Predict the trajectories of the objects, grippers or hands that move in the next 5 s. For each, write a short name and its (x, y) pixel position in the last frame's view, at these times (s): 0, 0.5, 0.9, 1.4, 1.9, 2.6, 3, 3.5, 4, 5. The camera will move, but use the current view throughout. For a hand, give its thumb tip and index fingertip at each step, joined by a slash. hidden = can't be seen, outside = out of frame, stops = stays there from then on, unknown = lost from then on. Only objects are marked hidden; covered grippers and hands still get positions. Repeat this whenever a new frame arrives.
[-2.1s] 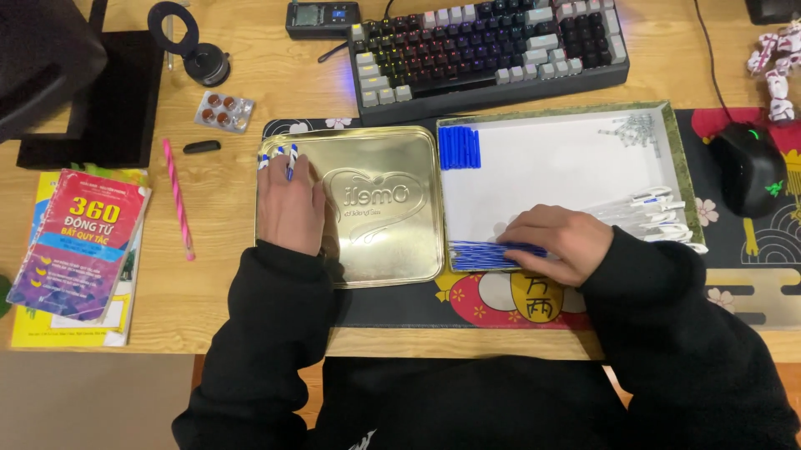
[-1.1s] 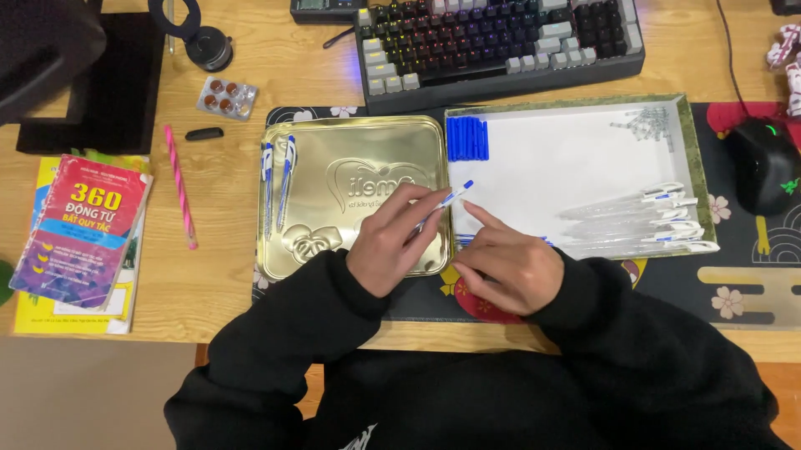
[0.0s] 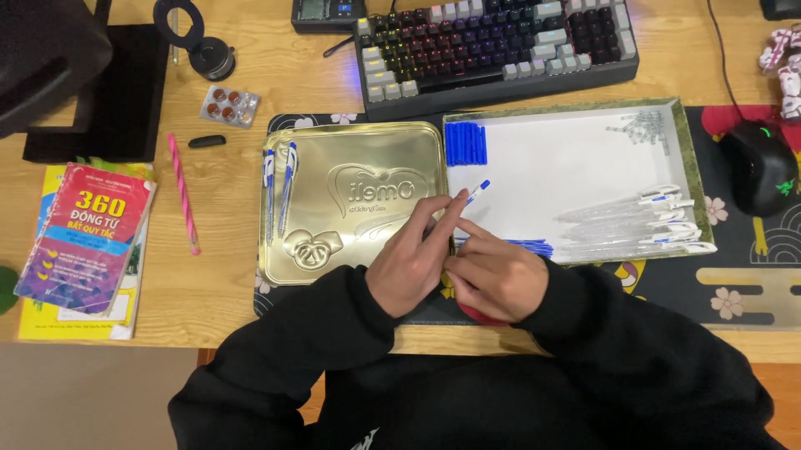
clear pen with white clip: (462, 205) (472, 220) (467, 228) (454, 187) (465, 192) (468, 194) (476, 195) (494, 229) (482, 227) (426, 206)
blue pen plunger: (484, 185) (503, 209) (495, 190) (484, 164) (484, 168) (484, 173) (491, 174) (523, 216) (532, 215) (611, 178)
left hand: (444, 229)/(467, 195) (447, 234)/(478, 213) (438, 230)/(479, 219) (439, 210)/(451, 178) (447, 221)/(460, 191) (451, 224)/(463, 193) (451, 222)/(470, 194) (459, 241)/(486, 220) (448, 239)/(471, 217) (439, 230)/(425, 194)
right hand: (448, 272)/(442, 268) (491, 223)/(493, 242) (504, 208)/(508, 250) (487, 250)/(488, 261) (460, 264)/(470, 269) (458, 268)/(466, 273) (504, 237)/(504, 265) (530, 195)/(527, 244) (543, 183)/(558, 239) (657, 146)/(629, 202)

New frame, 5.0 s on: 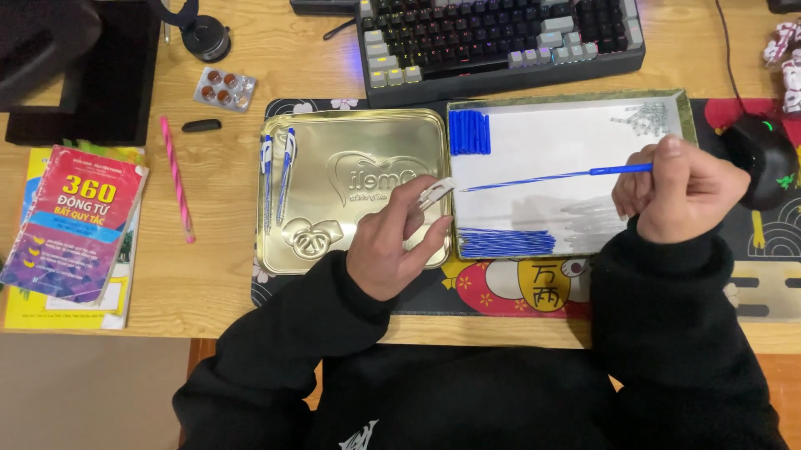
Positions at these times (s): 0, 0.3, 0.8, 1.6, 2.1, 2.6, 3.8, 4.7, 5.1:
clear pen with white clip: (432, 196) (446, 218) (438, 215) (446, 219) stops
blue pen plunger: (621, 170) (581, 184) (546, 154) (527, 116) (520, 144) (499, 126) (482, 132) stops
thin blue ink refill: (526, 181) (513, 197) (501, 191) (503, 197) (501, 197) (498, 198) stops
left hand: (445, 221)/(431, 183) (440, 220)/(448, 203) (427, 210)/(441, 199) (440, 214)/(452, 207) stops
right hand: (671, 137)/(638, 195) (623, 145)/(603, 206) (565, 138)/(577, 162) (522, 152)/(519, 120) (518, 152)/(520, 133) (502, 168)/(496, 147) (500, 180)/(486, 140) stops

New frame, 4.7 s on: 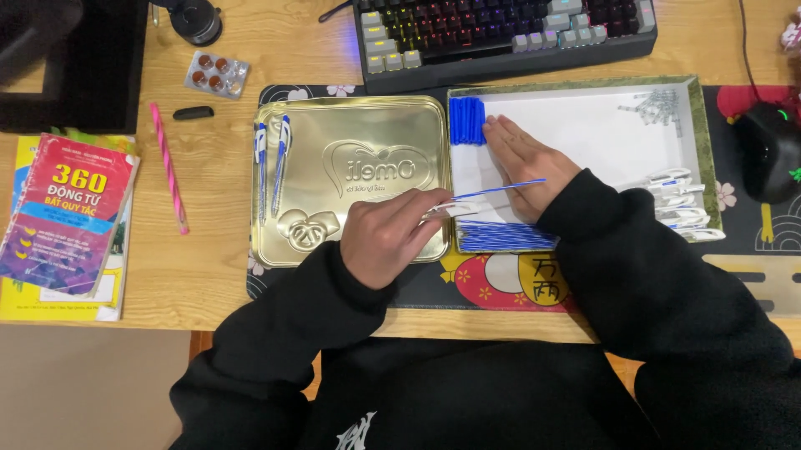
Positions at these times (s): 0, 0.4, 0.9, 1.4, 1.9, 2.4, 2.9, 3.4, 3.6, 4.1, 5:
clear pen with white clip: (447, 210) (447, 209) (448, 205) (454, 208) (452, 206) (451, 206) (452, 206) (453, 210) (455, 217) (466, 216) (469, 215)
thin blue ink refill: (497, 189) (496, 188) (493, 186) (496, 203) (496, 223) hidden hidden hidden hidden hidden hidden
left hand: (444, 211)/(453, 198) (440, 209)/(449, 197) (437, 209)/(448, 196) (440, 210)/(453, 196) (438, 209)/(451, 196) (438, 210)/(448, 197) (437, 208)/(447, 197) (448, 215)/(448, 196) (463, 226)/(454, 204) (457, 217)/(458, 207) (446, 202)/(456, 204)
right hand: (504, 166)/(486, 132) (504, 164)/(489, 131) (509, 163)/(500, 129) (510, 200)/(502, 196) (507, 226)/(503, 217) (493, 235)/(485, 224) (492, 242)/(477, 229) (494, 234)/(482, 219) (497, 230)/(485, 211) (493, 219)/(481, 207) (498, 213)/(492, 208)

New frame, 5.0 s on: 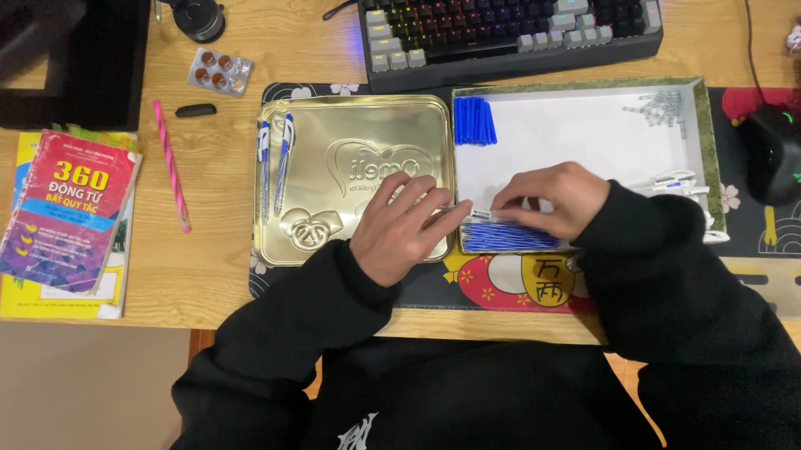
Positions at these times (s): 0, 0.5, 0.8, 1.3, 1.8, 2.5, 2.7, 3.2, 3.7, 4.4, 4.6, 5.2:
clear pen with white clip: (473, 215) (474, 207) (475, 207) (479, 211) (492, 219) (629, 193) (630, 191) hidden hidden hidden hidden hidden
clear pen with white clip: (284, 162) (284, 162) (284, 162) (284, 162) (284, 162) (284, 162) (284, 162) (284, 162) (284, 162) (288, 125) (285, 125) (299, 137)
left hand: (450, 202)/(460, 204) (429, 194)/(460, 196) (428, 195)/(459, 195) (466, 222)/(466, 202) (465, 226)/(467, 213) (458, 212)/(454, 210) (456, 211)/(453, 211) (433, 190)/(426, 194) (414, 182)/(409, 175) (315, 142)/(299, 124) (307, 144)/(288, 126) (301, 153)/(288, 122)
right hand: (502, 214)/(496, 208) (663, 101)/(670, 100) (668, 96)/(678, 88) (549, 205)/(536, 176) (519, 214)/(507, 213) (701, 195)/(685, 188) (708, 193)/(685, 195) (715, 182)/(690, 190) (653, 183)/(632, 158) (639, 170)/(630, 154) (639, 168)/(636, 155) (641, 173)/(640, 172)

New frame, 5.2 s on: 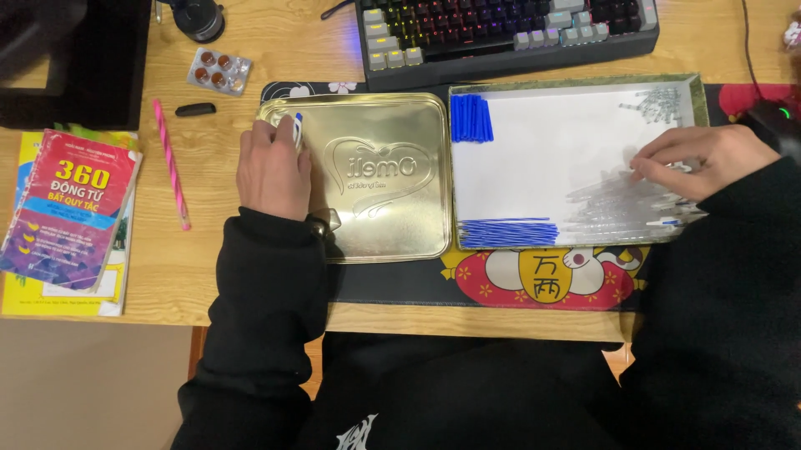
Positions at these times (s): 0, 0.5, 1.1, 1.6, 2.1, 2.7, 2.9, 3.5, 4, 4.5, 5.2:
clear pen with white clip: (297, 135) (336, 145) (412, 167) (441, 185) (453, 190) (464, 181) (474, 176) (490, 213) (474, 197) (466, 193) (470, 200)
blue pen plunger: (299, 116) (345, 123) (440, 144) (480, 158) (491, 158) (494, 144) (498, 142) (519, 193) (539, 178) (531, 147) (496, 152)
left hand: (300, 152)/(287, 121) (332, 157)/(327, 153) (402, 172)/(414, 162) (443, 189)/(453, 157) (447, 196)/(465, 165) (449, 208)/(471, 165) (450, 211)/(477, 169) (452, 224)/(487, 200) (435, 205)/(462, 187) (429, 200)/(457, 183) (436, 205)/(465, 190)
right hand: (637, 170)/(637, 169) (636, 169)/(641, 158) (579, 186)/(579, 170) (472, 247)/(473, 245) (447, 255)/(447, 250) (452, 239)/(455, 242) (458, 244)/(468, 263) (528, 184)/(521, 234) (570, 163)/(552, 203) (548, 150)/(550, 137) (501, 187)/(499, 164)

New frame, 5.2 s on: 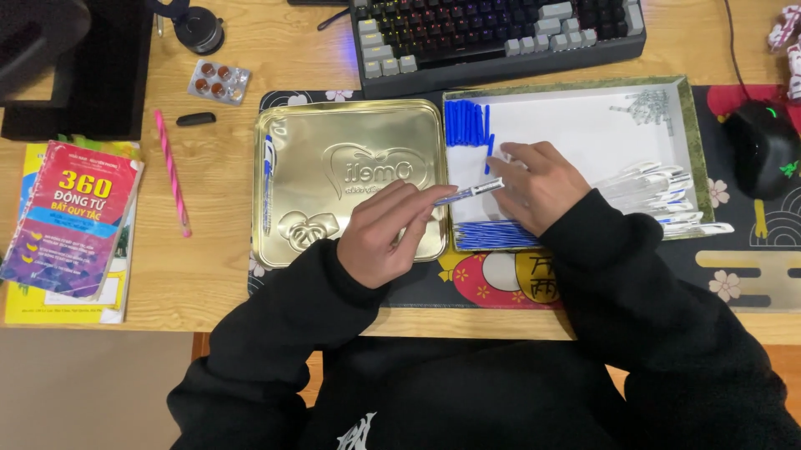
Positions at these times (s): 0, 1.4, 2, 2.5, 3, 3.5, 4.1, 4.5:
clear pen with white clip: (461, 195) (471, 209) (470, 212) (469, 210) (458, 194) (462, 193) (462, 203) (462, 205)
blue pen plunger: (489, 154) (480, 123) stops
left hand: (430, 204)/(457, 189) (442, 216)/(462, 205) (443, 217)/(463, 207) (444, 217)/(461, 206) (429, 204)/(453, 186) (425, 198)/(450, 188) (436, 197)/(453, 195) (434, 196)/(453, 195)
right hand: (496, 188)/(493, 165) (499, 169)/(483, 129) (492, 173)/(483, 133) (490, 169)/(489, 130) (495, 189)/(486, 179) (494, 195)/(490, 187) (486, 203)/(485, 198) (486, 205)/(485, 200)

